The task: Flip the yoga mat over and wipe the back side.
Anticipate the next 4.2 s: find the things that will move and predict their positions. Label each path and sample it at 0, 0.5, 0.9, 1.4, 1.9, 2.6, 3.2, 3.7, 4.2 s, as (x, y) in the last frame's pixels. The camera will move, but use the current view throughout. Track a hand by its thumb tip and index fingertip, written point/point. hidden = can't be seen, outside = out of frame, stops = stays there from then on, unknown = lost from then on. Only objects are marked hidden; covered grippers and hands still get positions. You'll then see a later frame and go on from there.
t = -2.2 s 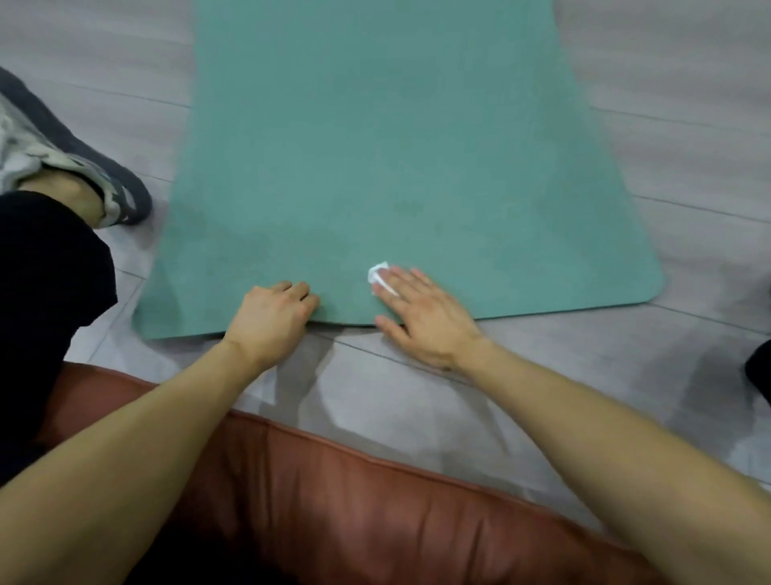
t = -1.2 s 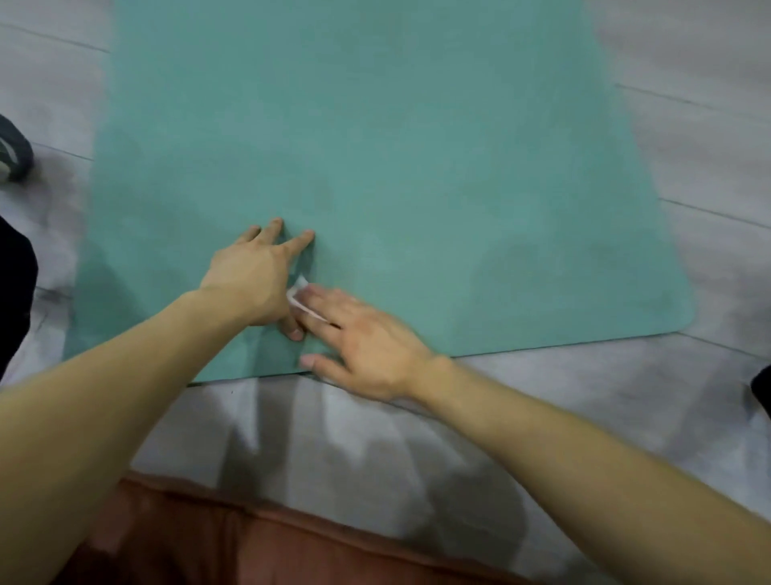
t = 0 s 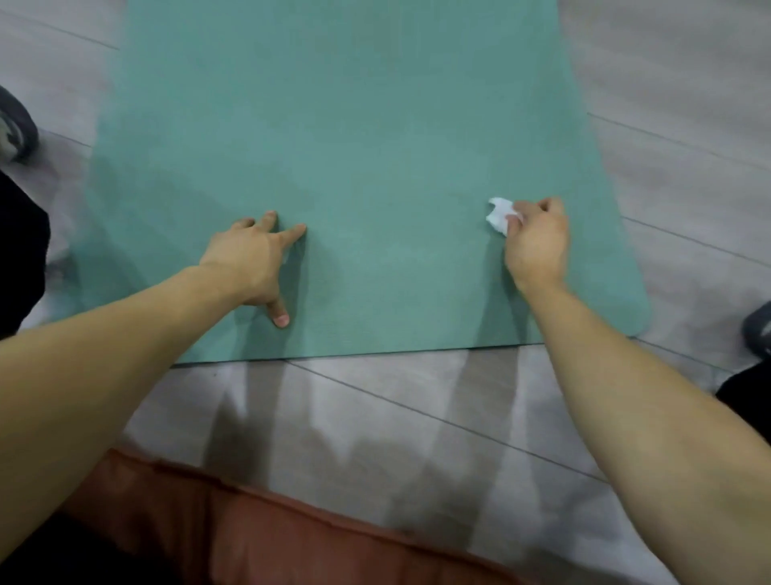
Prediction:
white wet wipe: (504, 216) (511, 205) (380, 278) (392, 289) (408, 299) (265, 325) (409, 314) (421, 326) (395, 332)
green yoga mat: (346, 151) (346, 151) (346, 151) (371, 146) (351, 118) (307, 141) stops
left hand: (298, 335)/(307, 219) (296, 335)/(305, 217) (301, 332)/(313, 229) (353, 341)/(378, 323) (278, 330)/(294, 322) (269, 342)/(288, 284) (278, 309)/(295, 281) (405, 321)/(376, 317) (383, 323)/(385, 318)
right hand: (515, 219)/(518, 215) (528, 208)/(526, 209) (398, 290)/(395, 287) (398, 302)/(400, 300) (412, 316)/(411, 313) (276, 353)/(270, 344) (446, 312)/(437, 287) (450, 314)/(461, 283) (389, 304)/(398, 300)

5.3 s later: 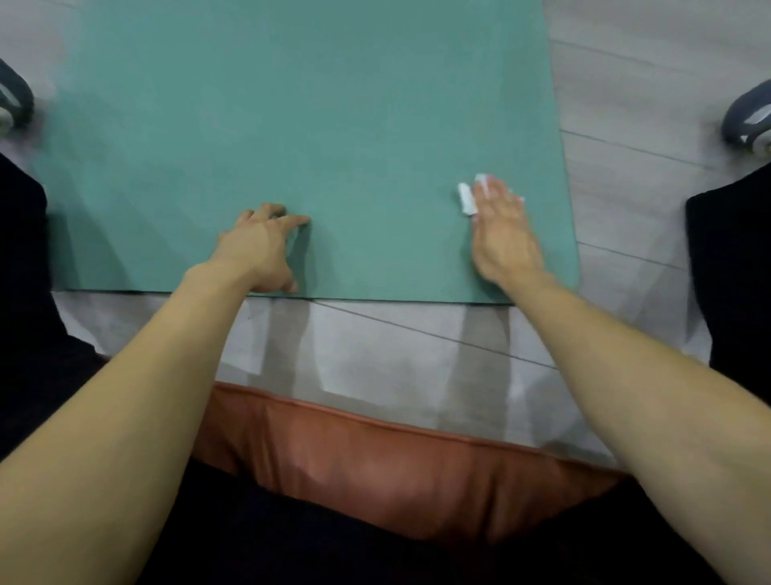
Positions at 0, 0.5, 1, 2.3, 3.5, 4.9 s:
white wet wipe: (479, 198) (502, 171) (513, 160) (579, 237) (515, 231) (453, 154)
left hand: (297, 296)/(303, 218) (352, 277)/(327, 209) (375, 283)/(344, 201) (451, 282)/(445, 179) (431, 271)/(436, 182) (423, 234)/(427, 131)
right hand: (484, 218)/(483, 184) (487, 183)/(512, 155) (486, 185)/(505, 152) (567, 253)/(588, 226) (526, 265)/(512, 228) (451, 181)/(448, 144)

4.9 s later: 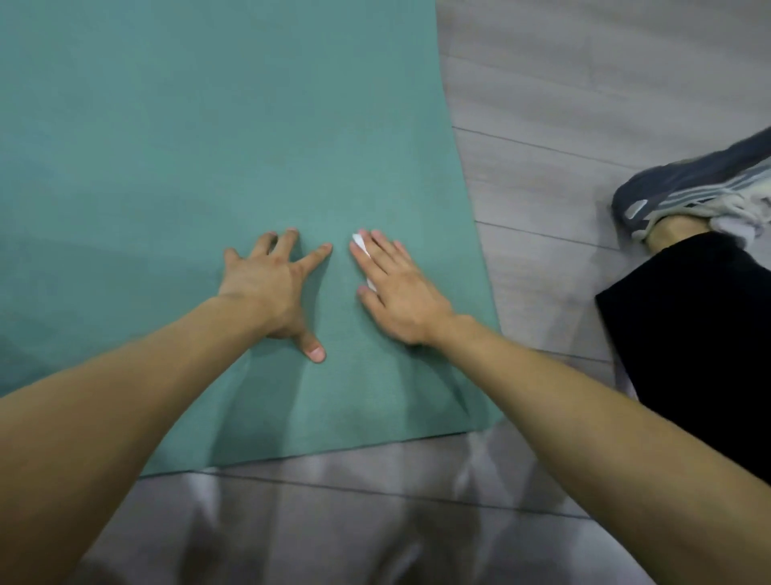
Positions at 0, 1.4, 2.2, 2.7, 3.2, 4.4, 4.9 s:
white wet wipe: (365, 255) (283, 265) (277, 295) (293, 282) (281, 290) (284, 269) (317, 296)
left hand: (332, 362)/(330, 236) (223, 262)/(235, 257) (253, 272)/(253, 277) (243, 273)/(251, 281) (260, 261)/(262, 267) (256, 267)/(230, 220) (322, 320)/(320, 284)
right hand: (365, 285)/(359, 242) (298, 265)/(306, 270) (277, 282)/(297, 252) (276, 244)/(296, 240) (266, 256)/(298, 251) (302, 255)/(303, 200) (331, 309)/(337, 276)

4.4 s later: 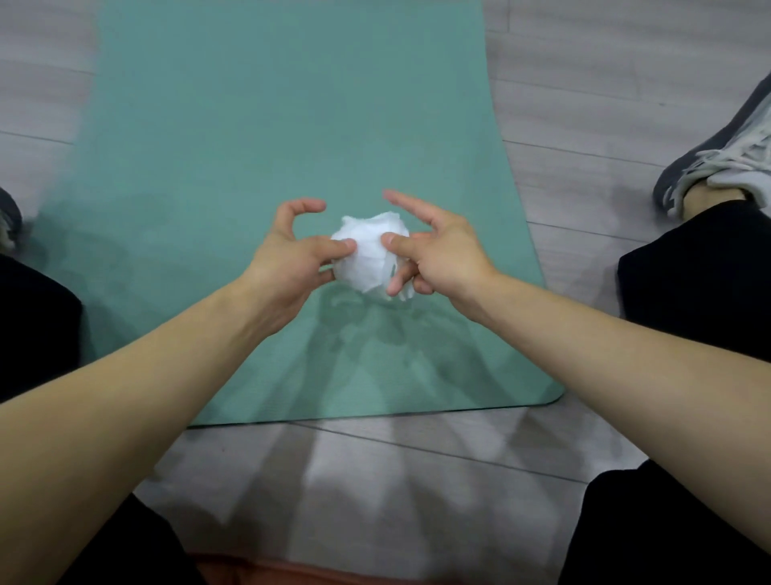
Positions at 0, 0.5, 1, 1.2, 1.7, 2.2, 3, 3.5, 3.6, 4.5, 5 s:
white wet wipe: (371, 253) (393, 279) (400, 281) (392, 281) (503, 195) (394, 274) (379, 232) (448, 196) (459, 168) (353, 239) (373, 201)
left hand: (352, 250)/(331, 216) (398, 298)/(395, 270) (393, 285)/(389, 261) (397, 290)/(390, 265) (362, 336)/(371, 235) (365, 335)/(374, 232) (366, 332)/(355, 233) (313, 334)/(316, 230) stops
right hand: (387, 240)/(387, 199) (405, 290)/(409, 263) (426, 276)/(424, 272) (392, 289)/(399, 276) (516, 204)/(505, 185) (401, 284)/(388, 279) (389, 239)/(379, 236) (448, 200)/(447, 188) (470, 172)/(462, 158) (349, 263)/(340, 254) (392, 206)/(383, 194)

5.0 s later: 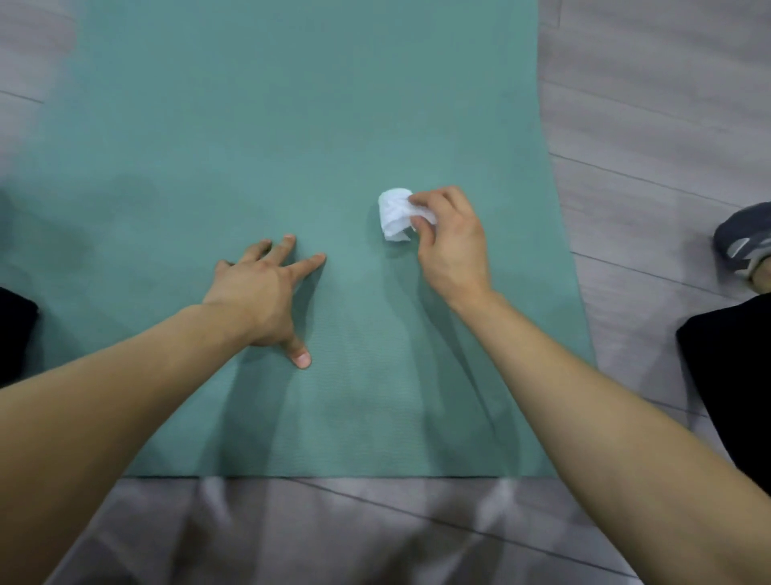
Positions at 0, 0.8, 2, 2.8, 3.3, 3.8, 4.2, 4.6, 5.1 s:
white wet wipe: (402, 213) (492, 214) (444, 215) (464, 236) (324, 242) (209, 256) (205, 247) (301, 248) (274, 293)
left hand: (319, 372)/(329, 244) (318, 370)/(327, 243) (319, 371)/(328, 243) (287, 385)/(260, 272) (164, 368)/(130, 285) (113, 302)/(79, 266) (99, 300)/(34, 234) (144, 327)/(93, 260) (248, 386)/(210, 262)
right hand: (424, 222)/(414, 206) (499, 238)/(492, 230) (417, 241)/(417, 223) (429, 244)/(459, 209) (296, 260)/(317, 214) (188, 287)/(180, 243) (180, 272)/(178, 230) (276, 260)/(281, 223) (259, 345)/(246, 294)

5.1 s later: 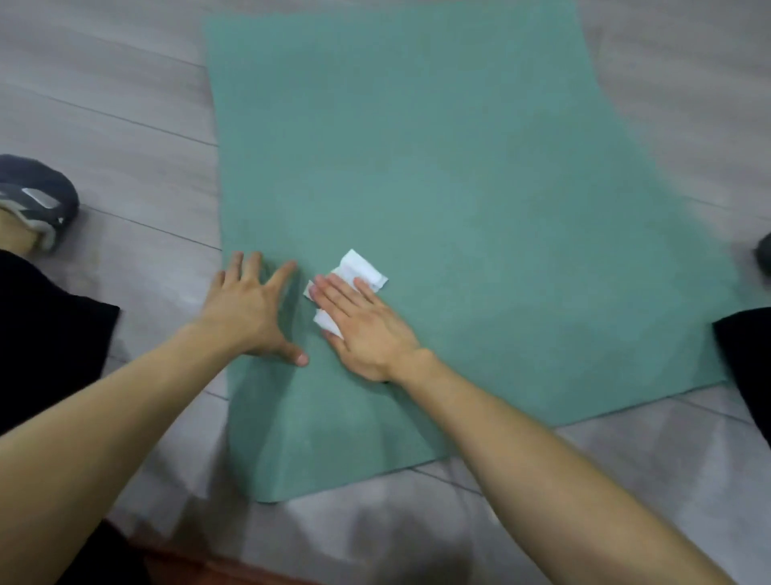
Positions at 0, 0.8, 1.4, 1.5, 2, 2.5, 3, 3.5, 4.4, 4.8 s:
white wet wipe: (342, 288) (372, 286) (313, 302) (379, 270) (252, 306) (242, 265) (238, 253) (241, 234) (294, 191) (355, 166)
left hand: (322, 363)/(292, 259) (326, 366)/(307, 256) (257, 315)/(281, 255) (242, 301)/(274, 248) (243, 241)/(262, 203) (210, 235)/(232, 211) (206, 239)/(208, 202) (224, 250)/(213, 216) (240, 266)/(219, 216) (242, 268)/(222, 217)
right hand: (328, 331)/(318, 288) (364, 318)/(361, 269) (309, 339)/(299, 293) (370, 289)/(370, 249) (239, 335)/(230, 289) (237, 289)/(225, 251) (234, 273)/(218, 236) (236, 247)/(217, 213) (281, 201)/(284, 170) (339, 175)/(355, 147)

